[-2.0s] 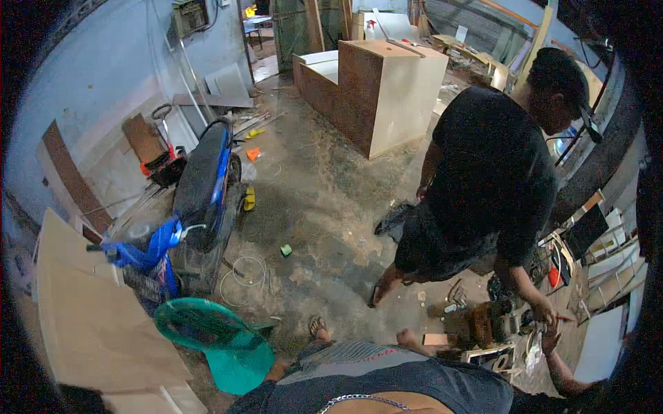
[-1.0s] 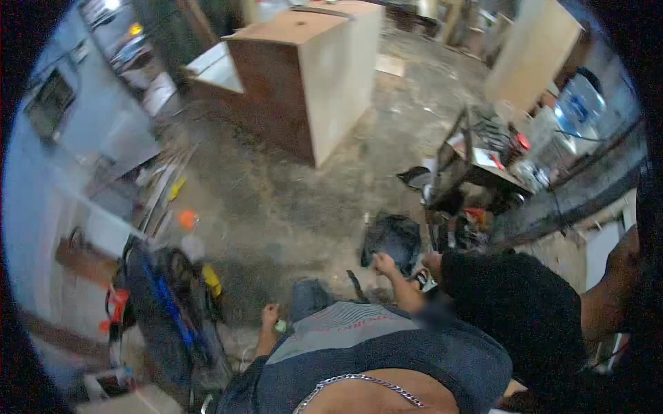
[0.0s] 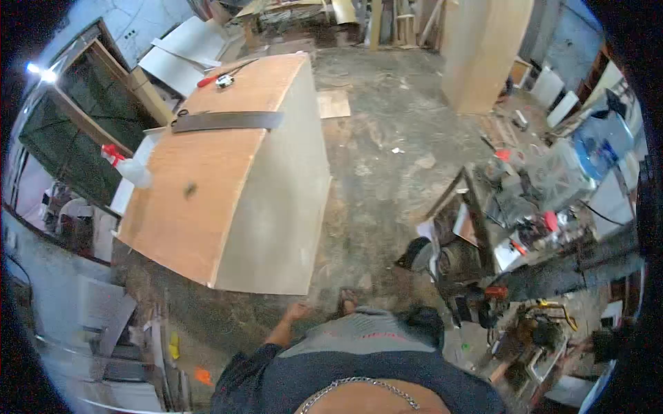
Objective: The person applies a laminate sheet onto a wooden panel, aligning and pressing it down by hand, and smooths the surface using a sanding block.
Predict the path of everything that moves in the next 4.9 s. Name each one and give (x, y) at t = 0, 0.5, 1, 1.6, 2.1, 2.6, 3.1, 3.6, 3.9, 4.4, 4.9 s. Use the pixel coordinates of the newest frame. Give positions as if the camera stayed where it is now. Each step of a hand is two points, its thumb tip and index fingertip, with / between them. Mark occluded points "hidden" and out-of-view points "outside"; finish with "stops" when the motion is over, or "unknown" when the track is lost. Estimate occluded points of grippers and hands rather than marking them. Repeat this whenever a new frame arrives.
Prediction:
left hand: (311, 305)/(310, 306) (328, 213)/(322, 218) (343, 130)/(341, 138) (370, 35)/(378, 41) (354, 50)/(355, 52) (304, 45)/(304, 48) (265, 62)/(265, 66) (248, 47)/(249, 49) (241, 46)/(241, 48) (227, 49)/(227, 51) (217, 38)/(217, 40)
right hand: (407, 335)/(409, 340) (409, 153)/(412, 162) (462, 165)/(459, 169) (328, 12)/(324, 6) (351, 64)/(354, 66) (331, 54)/(335, 56) (278, 31)/(279, 32) (280, 40)/(283, 41) (267, 38)/(269, 39) (232, 22)/(232, 23) (244, 31)/(245, 31)

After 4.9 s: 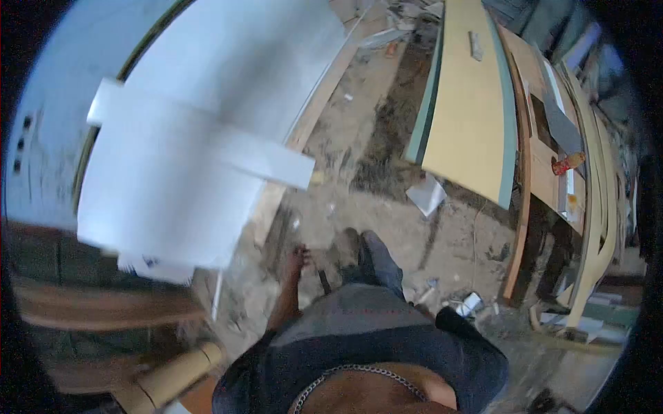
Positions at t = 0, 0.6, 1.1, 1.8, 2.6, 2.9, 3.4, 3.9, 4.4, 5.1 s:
long pale yellow laminate sheet: (468, 109) (468, 109) (468, 109) (468, 109) outside stops
left hand: (302, 246)/(304, 246) (317, 98)/(317, 101) (339, 46)/(338, 49) outside outside outside outside outside stops
right hand: (413, 285)/(416, 287) (426, 124)/(427, 129) (408, 65)/(408, 70) outside (478, 2)/(481, 7) stops

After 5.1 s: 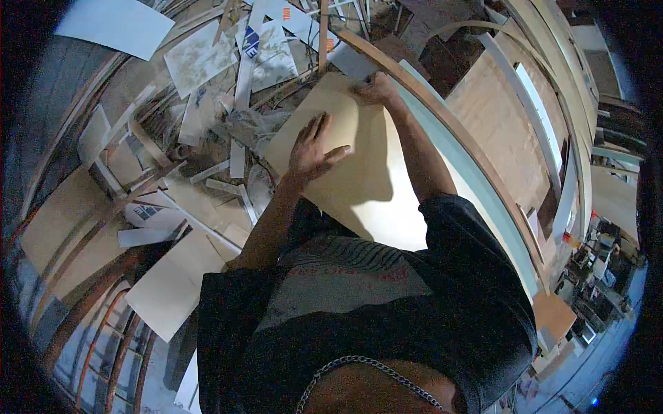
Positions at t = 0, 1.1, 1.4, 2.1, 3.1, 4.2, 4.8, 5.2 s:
long pale yellow laminate sheet: (388, 184) (392, 187) (392, 186) (400, 189) (428, 206) (401, 202) (404, 224) (403, 203)
left hand: (347, 150)/(325, 115) (347, 150)/(325, 113) (347, 149)/(325, 111) (370, 131)/(364, 96) (371, 91)/(368, 77) (365, 97)/(359, 90) (366, 105)/(360, 97) (371, 97)/(364, 92)
right hand: (354, 91)/(371, 88) (365, 78)/(366, 71) (362, 89)/(367, 93) (377, 81)/(375, 86) (381, 85)/(381, 84) (298, 177)/(317, 193) (296, 172)/(316, 199) (296, 169)/(318, 185)

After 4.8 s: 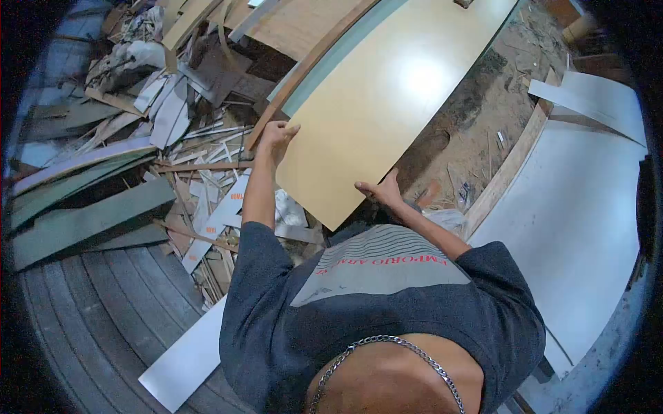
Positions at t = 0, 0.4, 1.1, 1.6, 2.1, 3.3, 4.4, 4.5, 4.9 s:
long pale yellow laminate sheet: (404, 88) (383, 90) (376, 90) (386, 92) (382, 90) (366, 85) (374, 93) stops
left hand: (302, 125)/(297, 131) (296, 122)/(293, 128) (339, 165)/(356, 120) (341, 167)/(360, 118) (339, 168)/(358, 115) (332, 139)/(334, 106) (295, 125)/(291, 116) (293, 126)/(289, 115) (300, 128)/(293, 112)
right hand: (357, 183)/(387, 168) (354, 182)/(375, 165) (347, 179)/(383, 157) (351, 177)/(389, 162) (352, 171)/(388, 156) (330, 166)/(359, 135) stops

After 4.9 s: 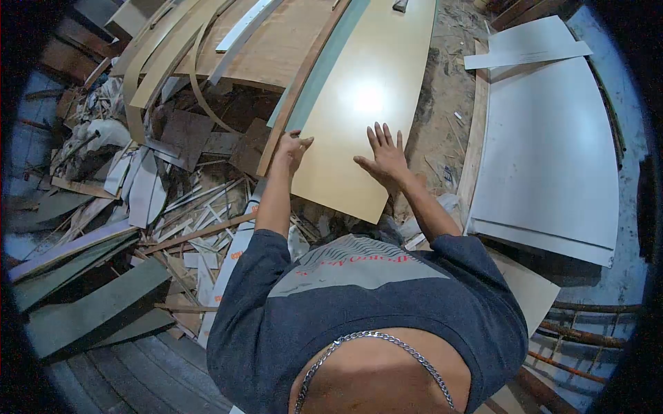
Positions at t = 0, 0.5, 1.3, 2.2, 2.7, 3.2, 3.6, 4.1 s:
long pale yellow laminate sheet: (371, 91) (370, 92) (370, 86) (376, 79) stops
left hand: (313, 139)/(299, 130) (314, 138)/(301, 130) (338, 144)/(319, 111) (354, 156)/(354, 111) (354, 160)/(355, 112) unknown
right hand: (357, 160)/(372, 127) (357, 159)/(372, 127) (357, 160)/(371, 128) (379, 159)/(381, 133) (361, 151)/(362, 123) (382, 161)/(387, 127) (374, 158)/(377, 125) (371, 163)/(375, 129)

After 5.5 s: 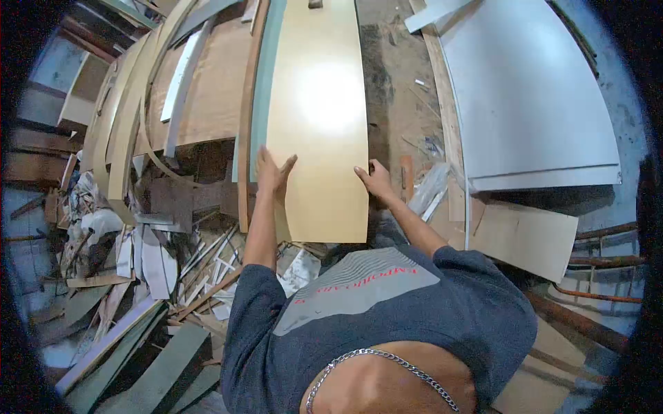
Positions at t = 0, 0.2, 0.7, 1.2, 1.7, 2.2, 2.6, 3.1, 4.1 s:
long pale yellow laminate sheet: (319, 98) (319, 99) (315, 119) (327, 123) (337, 109) (342, 110) (344, 115) (347, 114) (327, 120)
left hand: (299, 161)/(269, 146) (289, 160)/(268, 152) (290, 185)/(262, 175) (354, 203)/(365, 177) (376, 193)/(372, 191) (374, 195)/(373, 191) (368, 202)/(378, 178) (364, 199)/(374, 178) (353, 185)/(352, 161)
right hand: (354, 169)/(367, 163) (353, 168)/(367, 162) (353, 199)/(367, 190) (347, 212)/(364, 199) (348, 216)/(358, 208) (349, 218)/(359, 209) (350, 219)/(364, 209) (383, 241)/(383, 236) (357, 167)/(373, 159)

